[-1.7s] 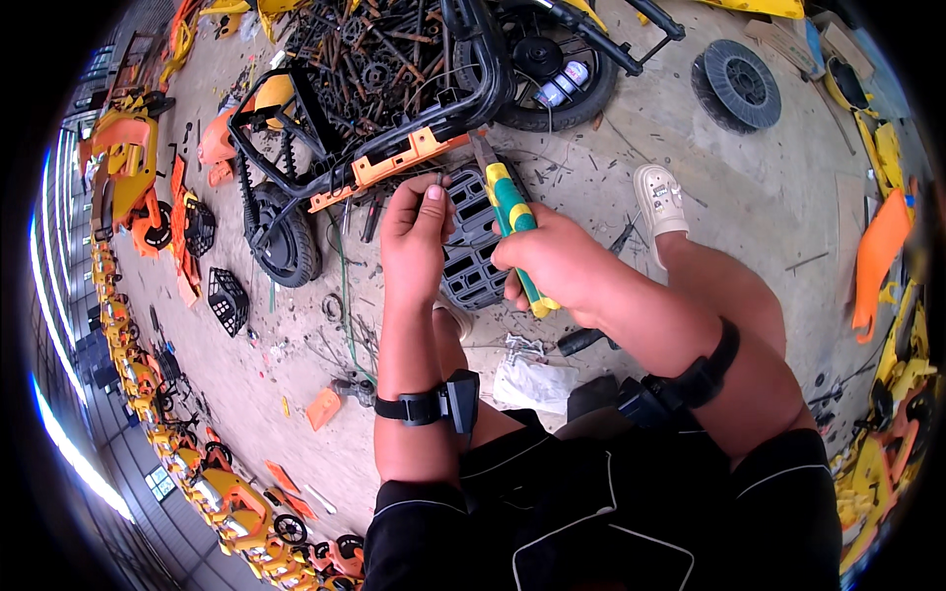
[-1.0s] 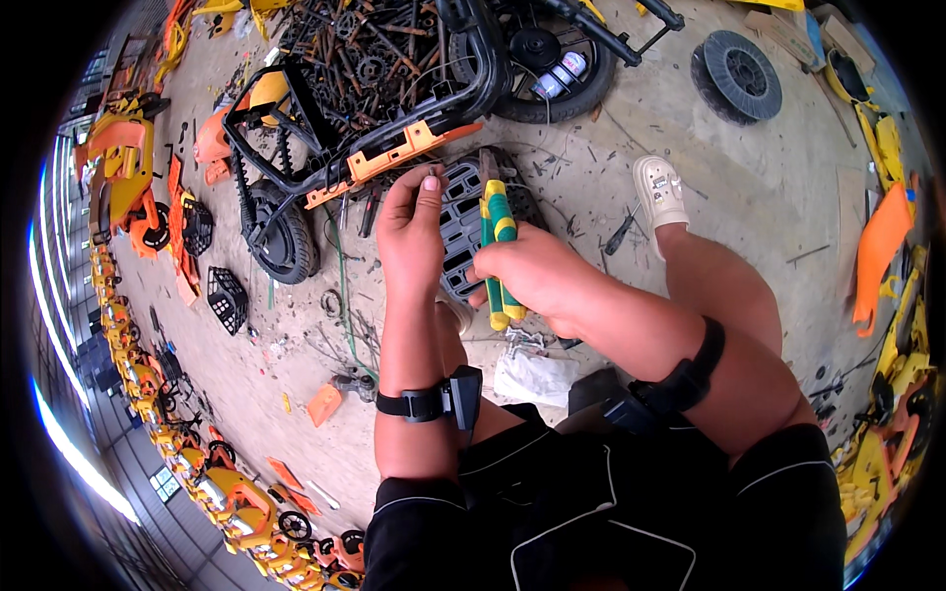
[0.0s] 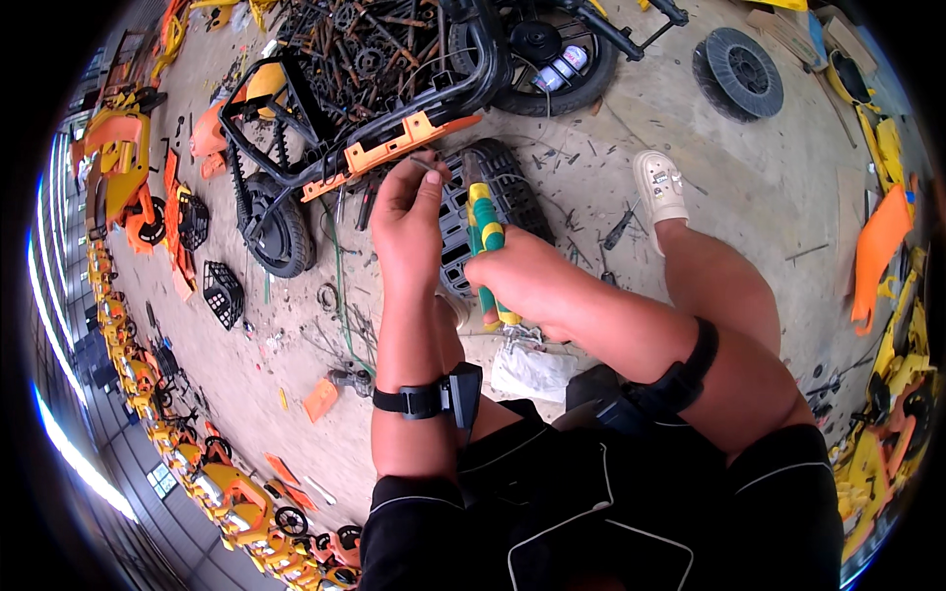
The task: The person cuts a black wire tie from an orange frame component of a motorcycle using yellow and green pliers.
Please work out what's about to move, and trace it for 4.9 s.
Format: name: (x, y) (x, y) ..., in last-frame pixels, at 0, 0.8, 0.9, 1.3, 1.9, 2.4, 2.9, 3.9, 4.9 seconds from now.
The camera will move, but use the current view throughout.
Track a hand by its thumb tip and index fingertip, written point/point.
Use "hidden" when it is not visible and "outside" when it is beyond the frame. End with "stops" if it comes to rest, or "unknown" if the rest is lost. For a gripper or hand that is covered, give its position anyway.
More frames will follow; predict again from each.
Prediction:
yellow and green pliers: (483, 220) (476, 212) (476, 211) (470, 207) (475, 200) (486, 191) (496, 192) (504, 192) (482, 199)
thin dark grey wire: (423, 163) (434, 170) (429, 170) (420, 174) (414, 173) (428, 164) (437, 165) (439, 168) (417, 181)
left hand: (433, 173)/(428, 157) (428, 176)/(428, 169) (428, 177)/(424, 172) (418, 183)/(409, 177) (411, 178)/(402, 176) (422, 175)/(428, 169) (434, 172)/(438, 171) (436, 177)/(440, 182) (409, 184)/(418, 186)
right hand: (469, 277)/(475, 268) (485, 282)/(480, 253) (486, 281)/(482, 248) (495, 266)/(496, 206) (474, 251)/(478, 214) (488, 249)/(478, 215) (517, 253)/(489, 219) (518, 251)/(497, 210) (479, 245)/(487, 217)

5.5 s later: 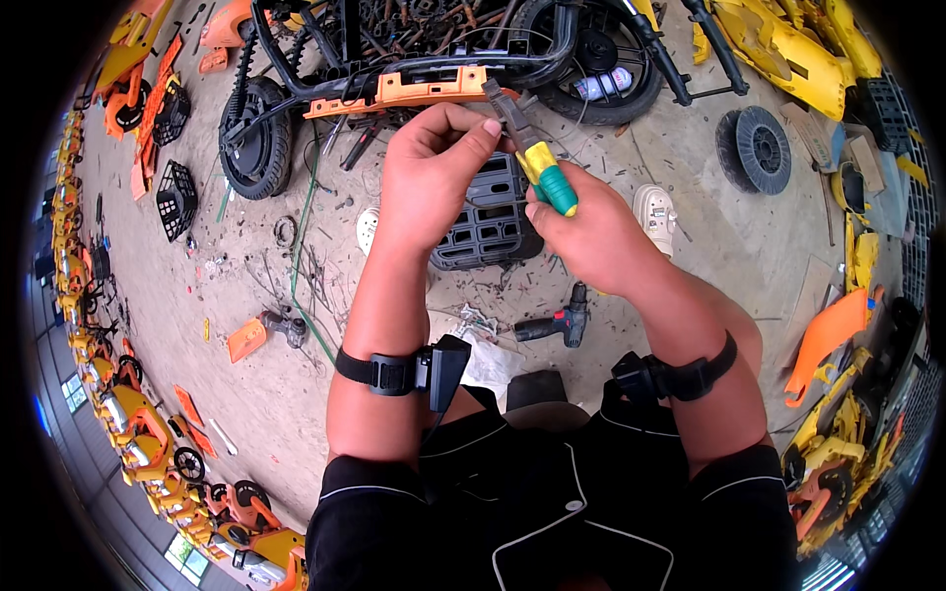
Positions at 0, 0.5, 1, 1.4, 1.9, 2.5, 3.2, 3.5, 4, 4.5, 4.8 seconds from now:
yellow and green pliers: (545, 168) (556, 168) (563, 172) (568, 176) (570, 177) (570, 176) (574, 154) (564, 157) stops
thin dark grey wire: (503, 121) (511, 120) (508, 117) (525, 117) (536, 137) (535, 140) (517, 105) (505, 108) stops
left hand: (494, 121)/(497, 129) (504, 120)/(507, 126) (501, 118)/(506, 122) (518, 122)/(520, 126) (532, 141)/(523, 145) (531, 142)/(526, 144) (511, 115)/(516, 112) (497, 114)/(503, 119) (497, 120)/(500, 128) (493, 121)/(500, 126) (499, 119)/(507, 125)
right hand: (533, 207)/(540, 201) (540, 208)/(547, 204) (538, 220)/(537, 209) (565, 227)/(548, 200) (584, 223)/(570, 177) (593, 219)/(583, 172) (553, 200)/(545, 177) (538, 197)/(534, 186) (530, 198)/(531, 195) (534, 200)/(532, 194) (542, 204)/(536, 187)

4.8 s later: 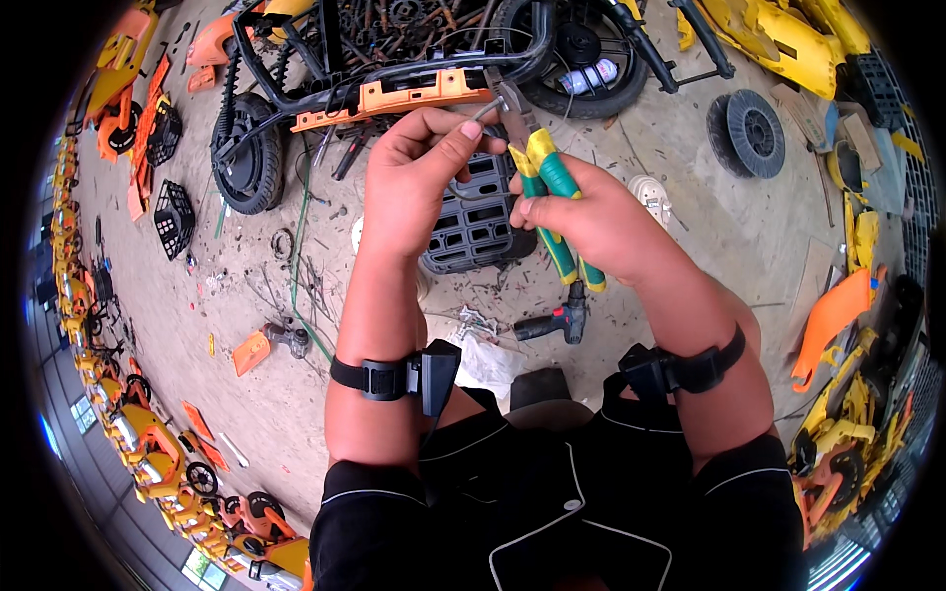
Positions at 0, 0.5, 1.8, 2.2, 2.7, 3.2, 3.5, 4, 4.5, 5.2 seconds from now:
thin dark grey wire: (482, 114) (491, 114) (496, 121) (493, 112) (485, 106) (480, 106) (478, 106) (483, 101) (497, 112) (500, 126)
left hand: (472, 123)/(482, 127) (484, 125)/(489, 128) (490, 130)/(492, 133) (486, 121)/(491, 122) (470, 119)/(481, 121) (464, 120)/(467, 118) (464, 120)/(467, 119) (468, 115)/(474, 117) (485, 120)/(488, 128) (492, 133)/(493, 135)
right hand: (523, 204)/(517, 187) (547, 221)/(530, 171) (553, 207)/(542, 162) (534, 204)/(530, 166) (529, 185)/(532, 169) (527, 186)/(527, 177) (530, 188)/(530, 176) (545, 201)/(533, 173) (545, 214)/(529, 188) (551, 213)/(545, 159)

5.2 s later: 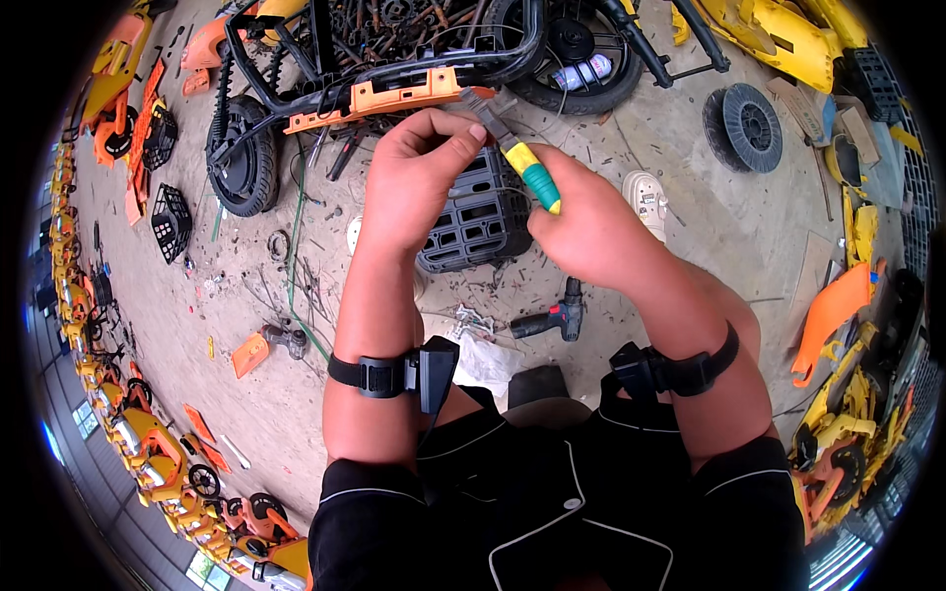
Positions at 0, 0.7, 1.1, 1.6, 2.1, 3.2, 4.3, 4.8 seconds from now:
yellow and green pliers: (529, 168) (533, 169) (530, 169) (519, 170) (519, 177) (561, 168) (535, 171) (532, 162)
thin dark grey wire: (486, 124) (487, 121) (483, 120) (471, 123) (470, 129) (448, 114) (498, 127) (491, 118)
left hand: (478, 131)/(479, 133) (480, 131)/(481, 133) (474, 130)/(478, 132) (461, 131)/(465, 135) (464, 136)/(465, 139) (444, 123)/(453, 110) (495, 130)/(477, 117) (484, 121)/(473, 110)
right hand: (541, 211)/(534, 156) (546, 212)/(536, 154) (539, 206)/(533, 156) (521, 208)/(525, 167) (518, 209)/(524, 176) (552, 208)/(540, 180) (547, 213)/(537, 160) (535, 209)/(531, 163)

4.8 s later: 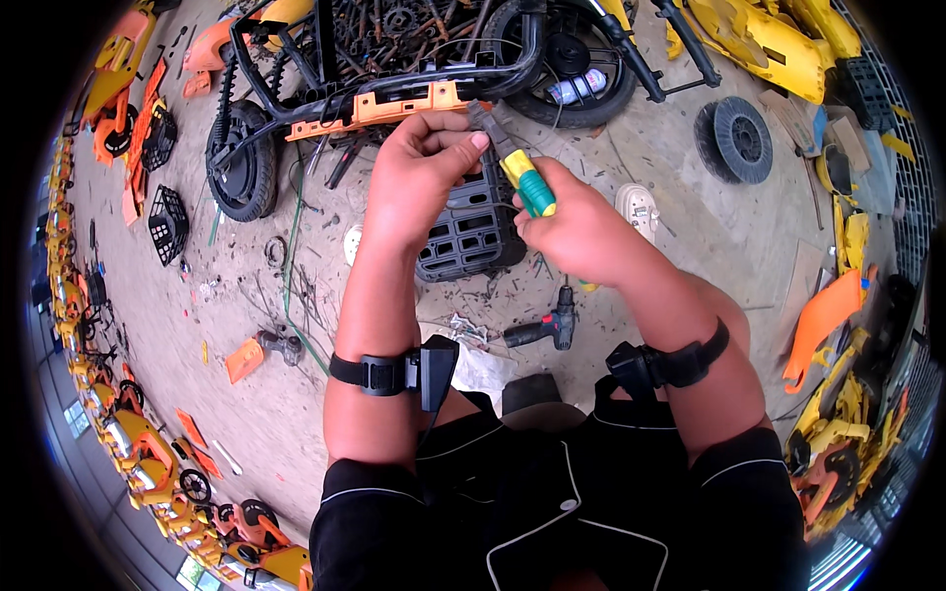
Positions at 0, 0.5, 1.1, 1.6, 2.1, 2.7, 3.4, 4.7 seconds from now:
yellow and green pliers: (525, 176) (516, 178) (525, 164) (532, 183) (525, 180) (518, 186) (516, 188) (504, 175)
thin dark grey wire: (486, 134) (472, 138) (452, 139) (458, 134) (470, 131) (487, 147) (483, 146) (457, 135)
left hand: (479, 137)/(469, 126) (469, 143)/(470, 144) (453, 146)/(456, 145) (453, 142)/(456, 127) (457, 143)/(461, 121) (478, 152)/(461, 137) (471, 154)/(446, 157) (452, 143)/(470, 136)
right hand: (527, 221)/(523, 177) (506, 216)/(516, 190) (509, 205)/(514, 183) (528, 223)/(521, 193) (526, 232)/(516, 193) (530, 229)/(522, 173) (531, 228)/(520, 176) (500, 210)/(506, 170)

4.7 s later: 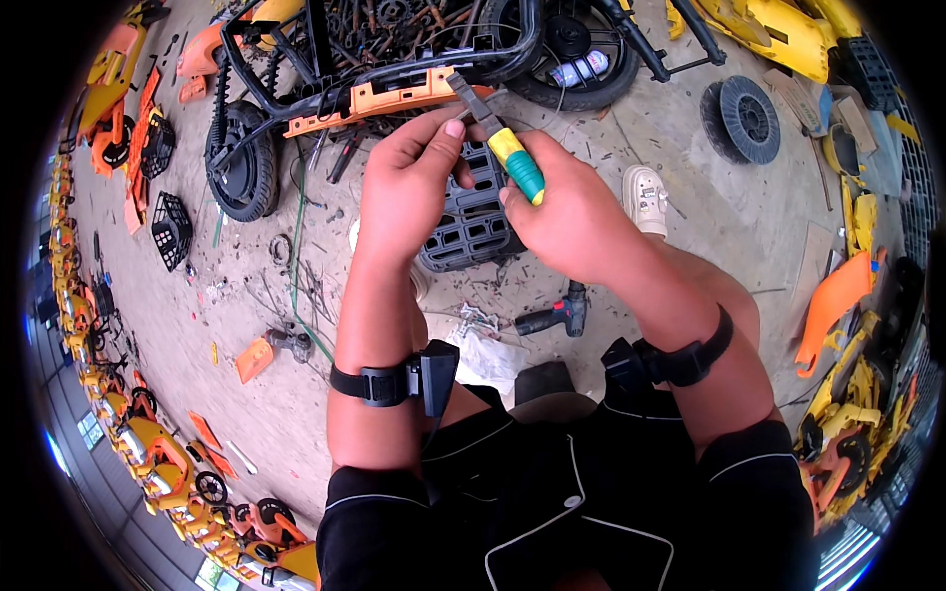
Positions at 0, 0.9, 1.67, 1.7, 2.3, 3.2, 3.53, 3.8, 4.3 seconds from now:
yellow and green pliers: (514, 157) (510, 162) (530, 151) (534, 150) (569, 143) (501, 174) (501, 172) (502, 170) (515, 166)
left hand: (459, 124)/(476, 118) (459, 125)/(476, 116) (477, 126)/(491, 113) (476, 126)/(491, 113) (450, 123)/(461, 105) (465, 134)/(462, 129) (465, 136)/(460, 132) (465, 134)/(459, 131) (468, 127)/(467, 128)
right hand: (511, 194)/(516, 152) (516, 201)/(531, 170) (535, 196)/(542, 164) (536, 194)/(545, 167) (548, 170)/(546, 155) (515, 218)/(515, 189) (514, 217)/(514, 185) (514, 214)/(514, 178) (513, 212)/(509, 167)

